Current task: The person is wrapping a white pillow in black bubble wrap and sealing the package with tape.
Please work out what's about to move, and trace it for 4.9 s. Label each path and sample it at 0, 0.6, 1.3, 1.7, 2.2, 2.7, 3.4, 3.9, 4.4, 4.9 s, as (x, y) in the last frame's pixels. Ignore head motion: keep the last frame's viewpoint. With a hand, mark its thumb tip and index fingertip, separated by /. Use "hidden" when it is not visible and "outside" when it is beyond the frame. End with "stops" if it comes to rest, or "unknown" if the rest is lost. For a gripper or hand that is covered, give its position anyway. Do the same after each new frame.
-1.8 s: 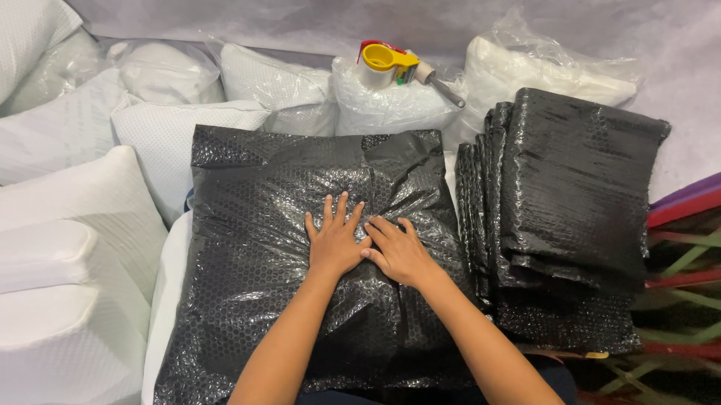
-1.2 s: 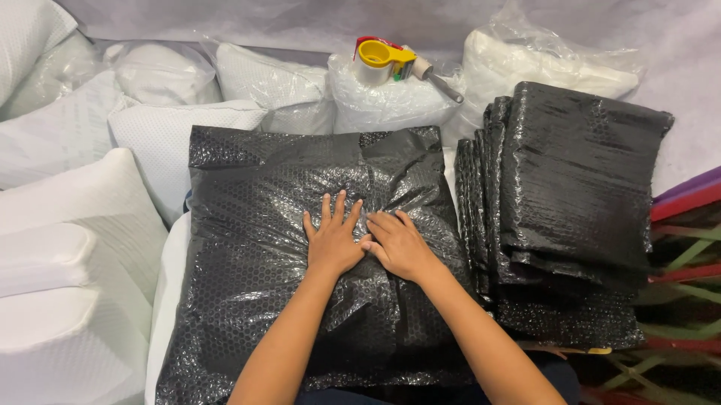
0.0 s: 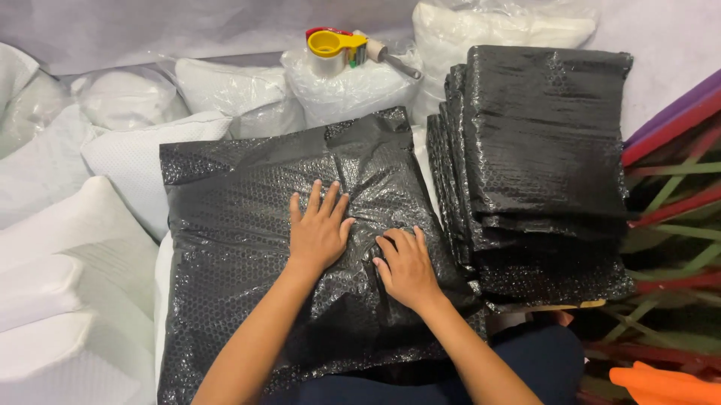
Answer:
yellow and red tape dispenser: (331, 49) (331, 49) (331, 49) (331, 49) (331, 49) (331, 49) (331, 49) (330, 52) (302, 98) (327, 311)
left hand: (354, 218)/(346, 197) (343, 302)/(337, 269) (364, 337)/(356, 301) (343, 334)/(358, 317) (356, 345)/(363, 325) (354, 352)/(365, 331) unknown
right hand: (375, 258)/(377, 240) (388, 302)/(394, 272) (377, 330)/(368, 324) (381, 336)/(372, 324) (378, 339)/(371, 325) (393, 331)/(384, 314) (337, 79)/(350, 92) (325, 60)/(341, 72) (315, 111)/(323, 107) (366, 300)/(363, 295)

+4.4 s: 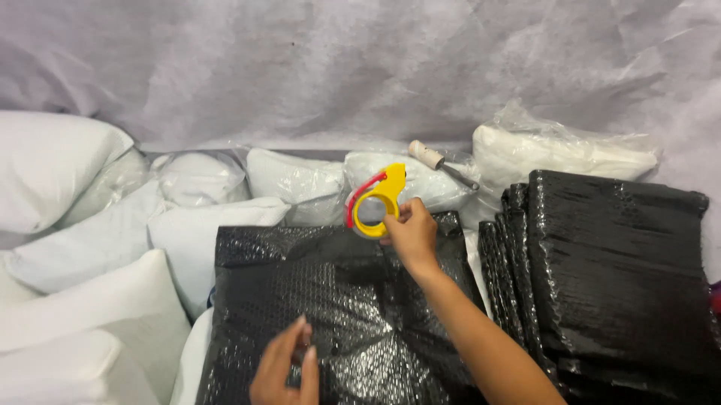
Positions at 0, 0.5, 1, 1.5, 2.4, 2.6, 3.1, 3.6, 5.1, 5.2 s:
yellow and red tape dispenser: (375, 205) outside outside outside outside outside outside outside outside outside
left hand: (310, 350)/(304, 318) outside/(373, 392) outside outside outside outside outside outside outside outside
right hand: (388, 219)/(396, 216) outside outside outside outside outside outside outside outside outside

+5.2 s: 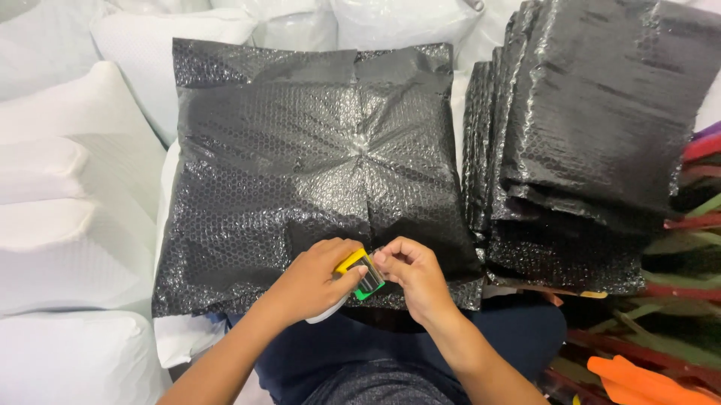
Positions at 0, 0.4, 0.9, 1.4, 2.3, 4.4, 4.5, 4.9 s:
yellow and red tape dispenser: (348, 280) (347, 241) (345, 212) (343, 175) (340, 88) outside stops
left hand: (365, 271)/(367, 255) (356, 246)/(353, 229) (350, 217)/(350, 188) (330, 138)/(339, 141) (307, 62)/(332, 72) (289, 185)/(288, 168) (289, 185)/(288, 168) (341, 145)/(327, 111)
right hand: (372, 255)/(375, 260) (363, 226)/(374, 234) (371, 186)/(381, 200) (360, 218)/(359, 184) (362, 98)/(358, 108) outside outside (340, 119)/(347, 94)

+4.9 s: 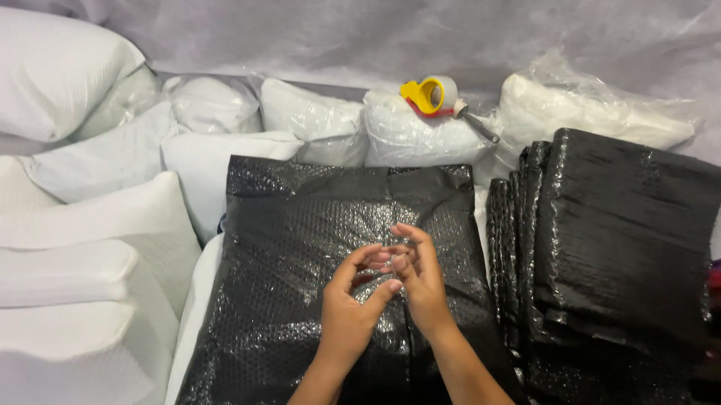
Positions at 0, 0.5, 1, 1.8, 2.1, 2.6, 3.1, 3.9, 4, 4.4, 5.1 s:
pillow wrapped in black bubble wrap: (347, 287) (347, 287) (347, 287) (347, 287) (347, 287) (347, 287) (347, 287) (347, 287) (347, 287) (347, 269) (346, 272)
small strip of clear tape: (386, 260) (408, 329) (414, 348) (408, 390) (406, 368) outside (456, 404) (407, 391) (409, 398) (399, 392) outside
left hand: (397, 282)/(383, 248) (404, 331)/(412, 325) (411, 343)/(421, 343) (395, 368)/(402, 378) (374, 356)/(370, 339) outside/(397, 393) outside/(378, 387) (375, 403)/(375, 398) outside outside/(387, 396) outside/(383, 395)
right hand: (397, 258)/(397, 228) (414, 317)/(395, 291) (424, 343)/(402, 310) (406, 381)/(413, 392) (414, 370)/(415, 375) outside (445, 403)/(453, 389) outside/(420, 389) outside/(421, 393) outside/(418, 392) outside

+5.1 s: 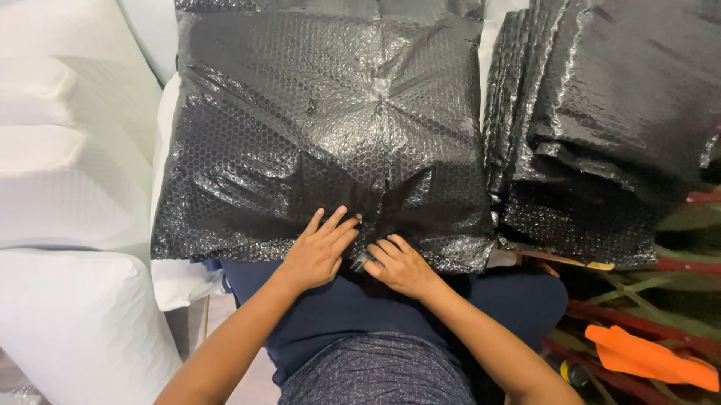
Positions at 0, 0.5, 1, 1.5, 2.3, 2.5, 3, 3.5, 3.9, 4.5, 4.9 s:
pillow wrapped in black bubble wrap: (327, 124) (324, 123) (314, 133) (313, 132) (316, 129) (315, 126) (315, 123) (314, 124) (314, 127) (315, 122) (317, 120)
small strip of clear tape: (360, 263) (361, 259) (370, 247) (360, 230) (359, 237) (363, 231) (352, 243) hidden hidden hidden hidden
left hand: (343, 249)/(357, 230) (358, 268)/(362, 232) (350, 243)/(355, 237) (350, 247)/(350, 234) (318, 242)/(322, 220) (320, 233)/(326, 221) (319, 236)/(333, 224) (320, 240)/(337, 229) (327, 248)/(342, 230) (330, 245)/(344, 229) (313, 227)/(319, 223)
right hand: (373, 261)/(361, 260) (371, 258)/(366, 259) (371, 252)/(375, 248) (369, 228)/(371, 229) (366, 232)/(364, 234) (366, 229)/(365, 231) (361, 237)/(356, 240) (356, 244)/(353, 247) (358, 237)/(355, 240) (356, 231)/(351, 232) (362, 225)/(354, 228)

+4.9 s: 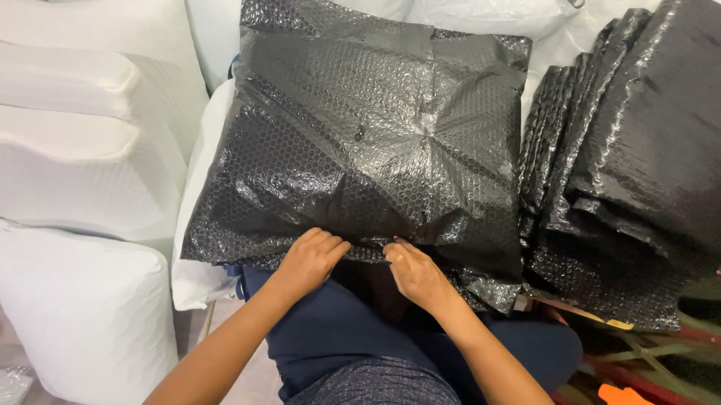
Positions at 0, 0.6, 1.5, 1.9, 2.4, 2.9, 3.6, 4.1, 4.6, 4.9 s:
small strip of clear tape: hidden hidden (383, 249) (435, 295) (509, 295) (521, 292) (392, 263) (403, 237) (401, 232) (399, 229)
left hand: (343, 251)/(348, 247) (236, 257)/(239, 249) (363, 265)/(365, 243) (371, 231)/(373, 237) (371, 240)/(371, 237) (373, 241)/(375, 239) (374, 239)/(374, 239) (372, 239)/(368, 235) (371, 226)/(368, 225) (371, 225)/(368, 224)
right hand: (393, 256)/(386, 258) (392, 257)/(391, 259) (398, 248)/(397, 239) (424, 295)/(442, 299) (503, 292)/(515, 293) (497, 296)/(531, 299) (395, 257)/(402, 262) (398, 240)/(405, 240) (395, 238)/(399, 238) (396, 232)/(406, 231)

